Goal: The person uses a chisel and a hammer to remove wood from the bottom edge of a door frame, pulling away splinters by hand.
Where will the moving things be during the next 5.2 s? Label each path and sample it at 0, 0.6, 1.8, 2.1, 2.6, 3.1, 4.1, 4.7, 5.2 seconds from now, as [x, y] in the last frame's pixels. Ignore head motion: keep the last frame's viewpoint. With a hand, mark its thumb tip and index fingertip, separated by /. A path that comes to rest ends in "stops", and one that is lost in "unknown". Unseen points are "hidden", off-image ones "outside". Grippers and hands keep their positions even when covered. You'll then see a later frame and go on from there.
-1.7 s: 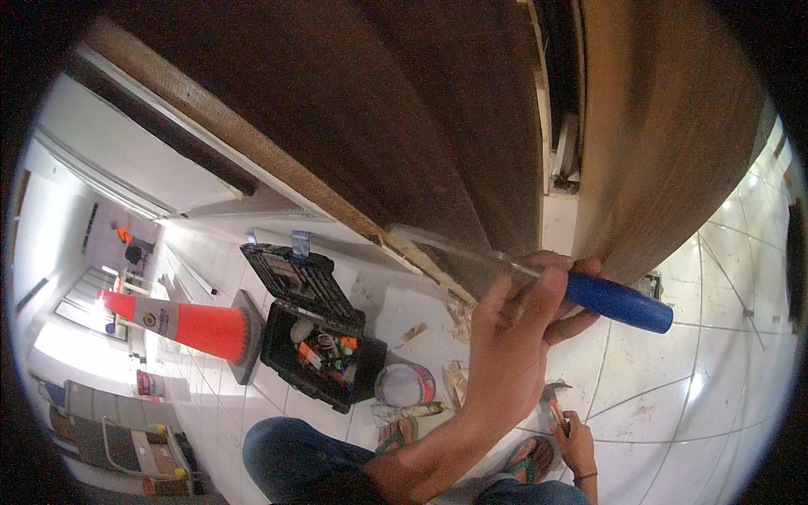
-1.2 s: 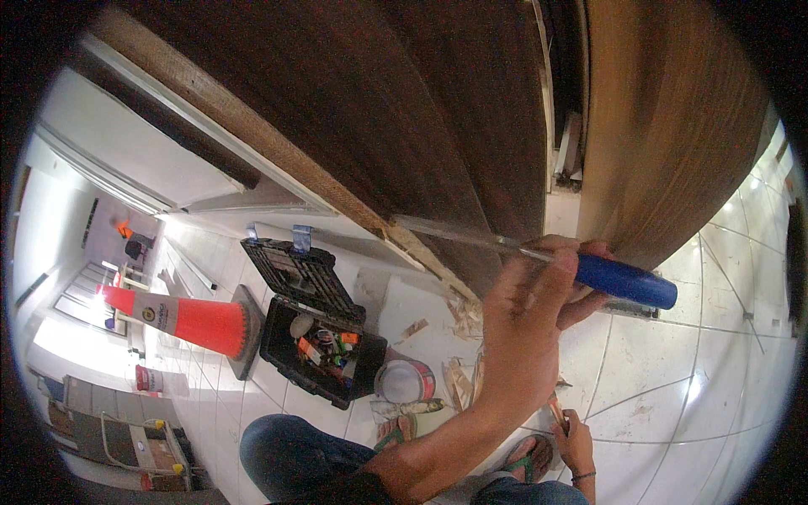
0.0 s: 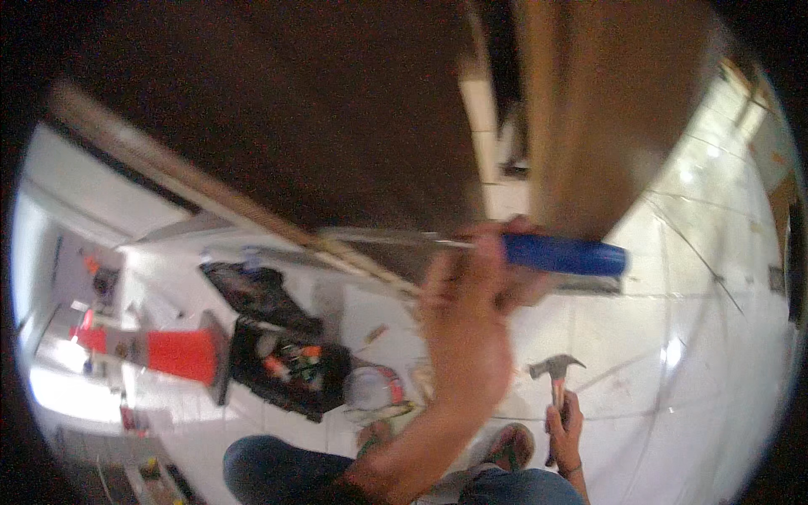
blue-handled chisel: [473, 246] [467, 250] [464, 241] [465, 248] [463, 243] [456, 238] stops
claw hammer: [558, 401] [623, 334] [616, 336] [609, 341] [604, 340] [603, 340] [620, 340] [643, 347] [617, 344]
left hand: [481, 240]/[502, 231] [447, 249]/[462, 232] [478, 235]/[496, 225] [484, 243]/[503, 231] [483, 239]/[502, 225] [480, 234]/[503, 224] stops
right hand: [554, 406]/[561, 394] [622, 341]/[621, 306] [629, 329]/[638, 295] [617, 335]/[627, 299] [614, 328]/[623, 295] [618, 329]/[625, 297] [633, 335]/[646, 301] [645, 332]/[656, 305] [624, 338]/[640, 303]

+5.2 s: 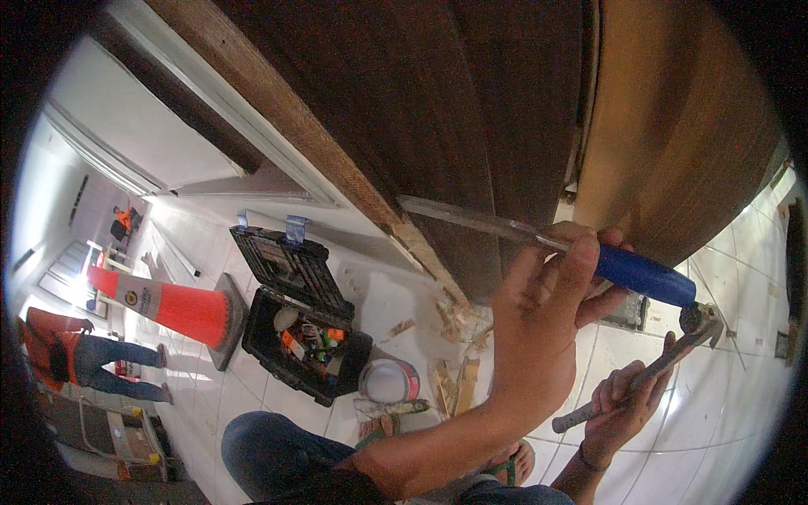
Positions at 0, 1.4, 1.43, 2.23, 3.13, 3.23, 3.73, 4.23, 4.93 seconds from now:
blue-handled chisel: [549, 241] hidden hidden [549, 233] [546, 232] [546, 232] [545, 229] [547, 229] [540, 255]
right hand: [654, 369]/[670, 340] [665, 370]/[676, 340] [665, 370]/[676, 340] [665, 363]/[678, 334] [669, 365]/[681, 338] [664, 363]/[678, 331] [671, 364]/[685, 340] [679, 364]/[692, 337] [660, 368]/[669, 344]

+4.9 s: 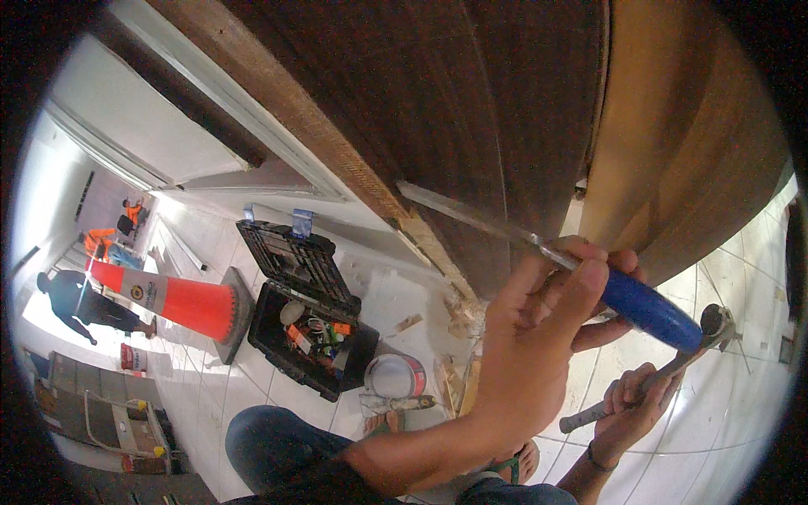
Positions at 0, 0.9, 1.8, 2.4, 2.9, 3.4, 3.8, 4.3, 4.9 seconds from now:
blue-handled chisel: [555, 255] [568, 222] [560, 230] [563, 229] [560, 227] [569, 221] [571, 218] [567, 216] [544, 294]
claw hammer: [656, 377] [657, 380] [656, 379] [661, 383] [670, 376] [674, 378] [674, 373] [675, 365] [672, 374]
left hand: [591, 261]/[597, 248] [616, 232]/[627, 221] [604, 232]/[615, 224] [603, 232]/[616, 220] [603, 228]/[613, 222] [611, 219]/[622, 212] [607, 214]/[618, 208] [602, 210]/[613, 201] [598, 336]/[604, 315]
right hand: [669, 371]/[679, 346] [671, 375]/[685, 342] [671, 373]/[683, 342] [673, 377]/[690, 345] [688, 363]/[702, 340] [692, 371]/[706, 338] [695, 364]/[708, 333] [684, 356]/[701, 322] [678, 370]/[693, 341]

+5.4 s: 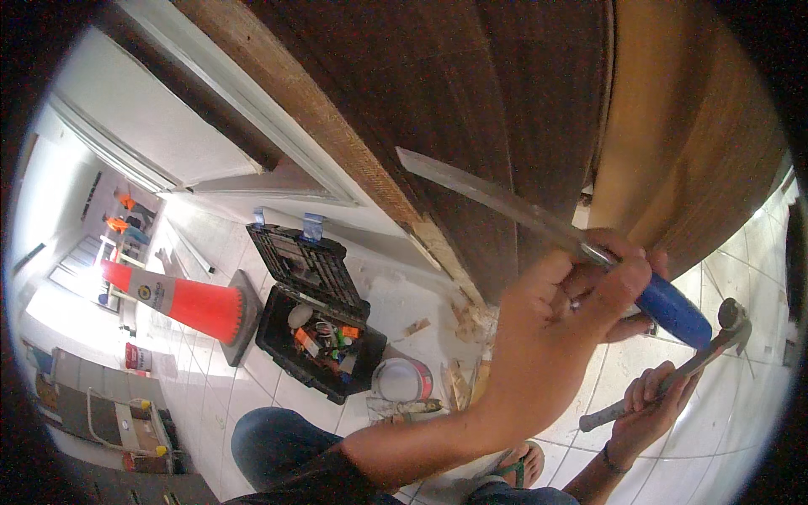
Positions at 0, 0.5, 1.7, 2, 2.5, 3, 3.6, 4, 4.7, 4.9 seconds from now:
blue-handled chisel: [563, 236] [563, 230] [570, 209] [570, 209] [570, 208] [571, 208] [568, 243] [528, 302] [555, 225] [562, 228]
left hand: [631, 266]/[634, 256] [611, 240]/[620, 230] [618, 212]/[630, 209] [615, 209]/[630, 205] [611, 205]/[625, 207] [609, 202]/[622, 200] [611, 246]/[618, 242] [568, 339]/[574, 320] [614, 240]/[621, 230] [613, 241]/[623, 230]
right hand: [687, 369]/[700, 344] [691, 367]/[704, 340] [699, 360]/[714, 330] [700, 354]/[712, 324] [693, 348]/[707, 318] [689, 355]/[704, 327] [698, 360]/[708, 332] stops

